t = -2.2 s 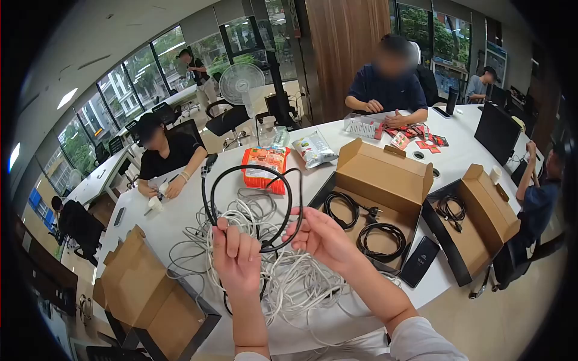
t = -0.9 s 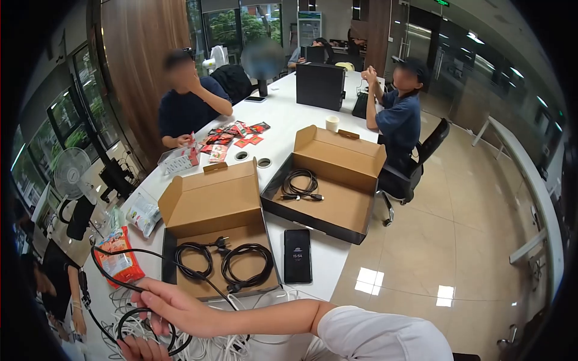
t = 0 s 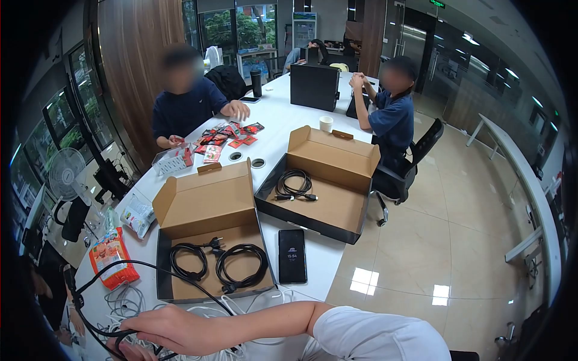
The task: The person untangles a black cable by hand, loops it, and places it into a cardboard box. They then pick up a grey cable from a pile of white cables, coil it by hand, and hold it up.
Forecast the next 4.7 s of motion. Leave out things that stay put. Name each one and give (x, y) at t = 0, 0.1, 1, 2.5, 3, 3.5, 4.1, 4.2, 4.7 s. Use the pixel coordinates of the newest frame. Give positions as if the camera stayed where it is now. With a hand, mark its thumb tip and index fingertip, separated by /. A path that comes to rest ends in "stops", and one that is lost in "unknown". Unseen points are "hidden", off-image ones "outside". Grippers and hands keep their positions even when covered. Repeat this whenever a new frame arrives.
black power cable: (117, 325) (118, 330) (146, 325) hidden hidden (193, 295) (165, 305) (169, 303) outside
left hand: (117, 341)/(121, 343) (116, 346)/(118, 346) (127, 352)/(122, 343) unknown
right hand: (143, 336)/(129, 325) (143, 332)/(129, 324) (149, 302)/(134, 279) unknown

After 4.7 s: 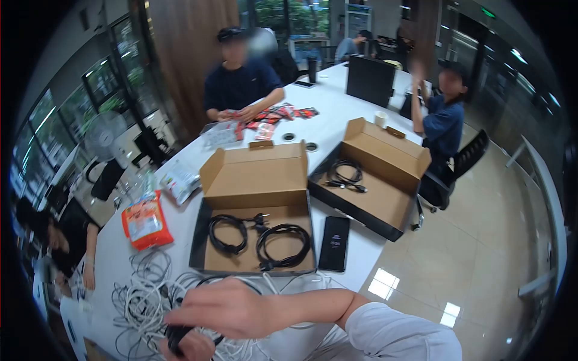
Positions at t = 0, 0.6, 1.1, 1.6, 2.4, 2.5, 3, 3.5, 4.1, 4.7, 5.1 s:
black power cable: (179, 338) (106, 321) (132, 319) (175, 301) (198, 309) (198, 307) (174, 323) (166, 320) (182, 320) (154, 321) (131, 325)
left hand: (168, 354)/(187, 353) (104, 357)/(117, 354) (113, 344)/(127, 349) (153, 317)/(178, 328) (208, 322)/(211, 322) (208, 323)/(213, 323) (161, 342)/(184, 344) (143, 344)/(166, 349) (161, 359)/outside (131, 351)/(152, 356) outside/(148, 360)
right hand: (200, 326)/(172, 310) outside/(172, 347) (189, 252)/(179, 235) (193, 259)/(182, 253) (205, 288)/(184, 274) (205, 288)/(183, 274) (190, 311)/(162, 284) (184, 314)/(157, 276) (181, 301)/(179, 303) (179, 316)/(163, 290) (178, 315)/(166, 278)

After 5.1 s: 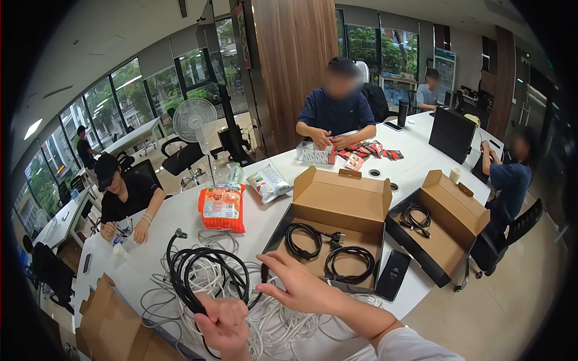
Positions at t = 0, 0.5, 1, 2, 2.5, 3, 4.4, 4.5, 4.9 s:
black power cable: (212, 282) (222, 283) (241, 276) (242, 280) (210, 289) (224, 292) (263, 281) stops
left hand: (193, 313)/(213, 316) (176, 303)/(197, 317) (192, 284)/(205, 303) (237, 328)/(251, 329) (181, 326)/(209, 330) (171, 307)/(198, 330) (220, 273)/(240, 294) (223, 274)/(242, 293) (234, 290)/(248, 302)
right hand: (261, 286)/(263, 253) (263, 284)/(259, 244) (257, 278)/(249, 269) (263, 282)/(261, 252) (282, 276)/(289, 262) (276, 280)/(258, 268) (300, 251)/(283, 240) (304, 258)/(287, 241) (307, 281)/(292, 243)

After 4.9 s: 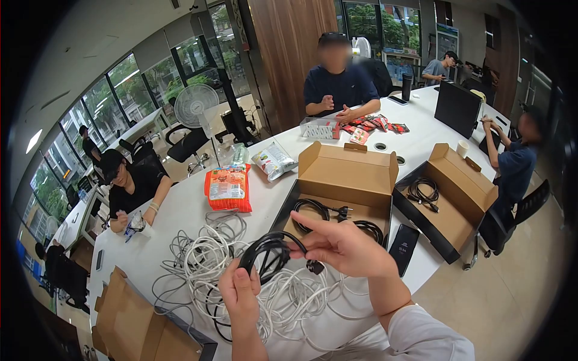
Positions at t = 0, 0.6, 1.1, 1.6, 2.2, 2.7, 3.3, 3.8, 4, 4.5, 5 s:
black power cable: (269, 255) (270, 261) (267, 251) (264, 258) (260, 255) (262, 257) (287, 280) (310, 258) (328, 254) (390, 209) (464, 199)
left hand: (236, 267)/(252, 279) (225, 264)/(251, 284) (234, 264)/(259, 277) (195, 265)/(223, 276) (203, 271)/(216, 275) (217, 273)/(221, 260) (256, 274)/(253, 254) (263, 279)/(263, 260) (277, 282)/(268, 257) (247, 265)/(240, 247) (258, 281)/(257, 266)
right hand: (311, 255)/(294, 216) (283, 273)/(289, 254) (282, 245)/(275, 228) (303, 289)/(271, 242) (293, 269)/(274, 251) (292, 269)/(276, 250) (315, 305)/(293, 280) (321, 292)/(301, 259) (330, 285)/(311, 250) (359, 256)/(357, 226) (463, 210)/(466, 198)

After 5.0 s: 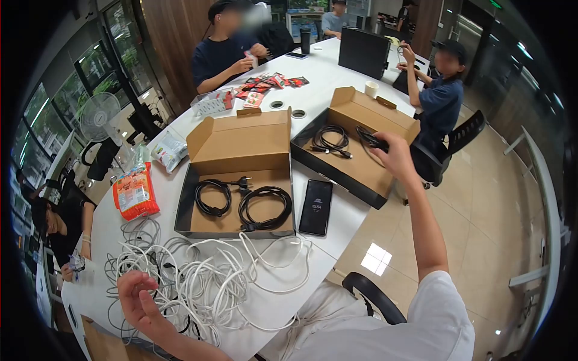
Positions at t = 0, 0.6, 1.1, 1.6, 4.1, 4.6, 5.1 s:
black power cable: (371, 140) (362, 163) (373, 166) (377, 163) stops
black cable: (172, 284) (172, 284) (172, 284) (172, 284) hidden hidden (150, 251)
tangle of white cables: (199, 284) (199, 284) (199, 284) (199, 284) hidden (217, 255) (216, 253)
left hand: (143, 291)/(140, 275) (166, 290)/(161, 278) (155, 295)/(149, 281) (94, 317)/(103, 316) unknown
right hand: (374, 151)/(375, 137) (355, 173)/(356, 148) (355, 164)/(356, 142) (208, 242)/(194, 228) unknown

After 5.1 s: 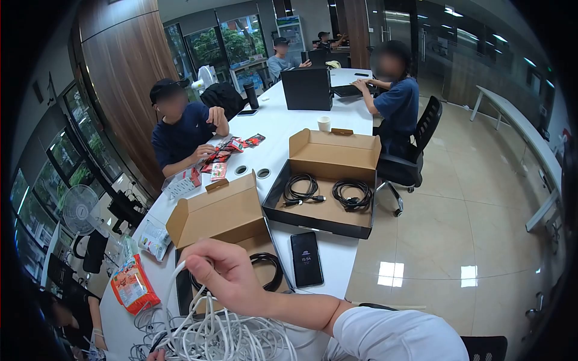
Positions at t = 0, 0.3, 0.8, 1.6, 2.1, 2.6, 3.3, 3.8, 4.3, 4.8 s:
black cable: (161, 343) (166, 344) outside (179, 360) (140, 351) (88, 351) (165, 318) (163, 304) (155, 303) (161, 302)
tangle of white cables: (217, 336) (223, 340) outside outside (217, 356) (229, 354) stops
left hand: outside/(161, 353) outside/(174, 359) outside (159, 354)/(153, 344) (91, 349)/(98, 347) unknown
right hand: (189, 261)/(185, 267) (172, 297)/(171, 296) (178, 285)/(161, 276) (217, 354)/(189, 345) (204, 333)/(189, 323) (166, 342)/(144, 320) (166, 259)/(168, 272) (186, 227)/(184, 243) (185, 236)/(183, 252) (203, 214)/(198, 232)

